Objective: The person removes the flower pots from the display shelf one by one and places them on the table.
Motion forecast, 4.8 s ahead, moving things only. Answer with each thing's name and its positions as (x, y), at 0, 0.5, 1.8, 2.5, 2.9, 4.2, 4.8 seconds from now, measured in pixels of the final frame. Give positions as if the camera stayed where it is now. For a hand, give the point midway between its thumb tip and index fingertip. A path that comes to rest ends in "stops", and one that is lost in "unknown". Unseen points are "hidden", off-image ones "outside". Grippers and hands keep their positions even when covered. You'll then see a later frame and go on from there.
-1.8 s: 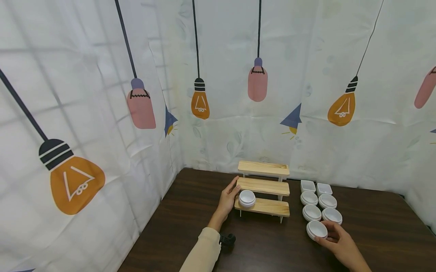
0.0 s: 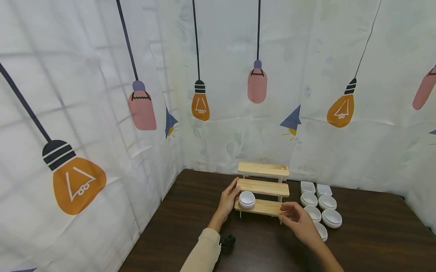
round white ceramic flower pot: (247, 199) (247, 199) (247, 199) (248, 199) (249, 201) (254, 201) (263, 205)
right hand: (275, 212) (259, 206) (242, 201) (242, 201) (243, 202) (247, 203) (256, 207)

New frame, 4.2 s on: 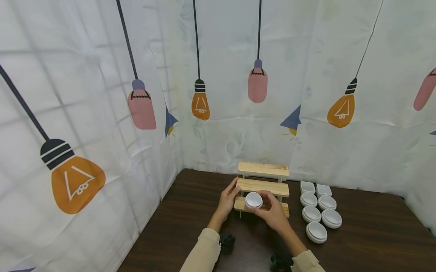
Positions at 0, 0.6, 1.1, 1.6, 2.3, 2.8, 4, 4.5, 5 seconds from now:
round white ceramic flower pot: (254, 201) (263, 205) (269, 207) (275, 208) (286, 210) (295, 212) (314, 218) (322, 222) (330, 226)
right hand: (247, 203) (256, 207) (262, 209) (269, 210) (280, 212) (289, 213) (309, 220) (319, 223) (327, 227)

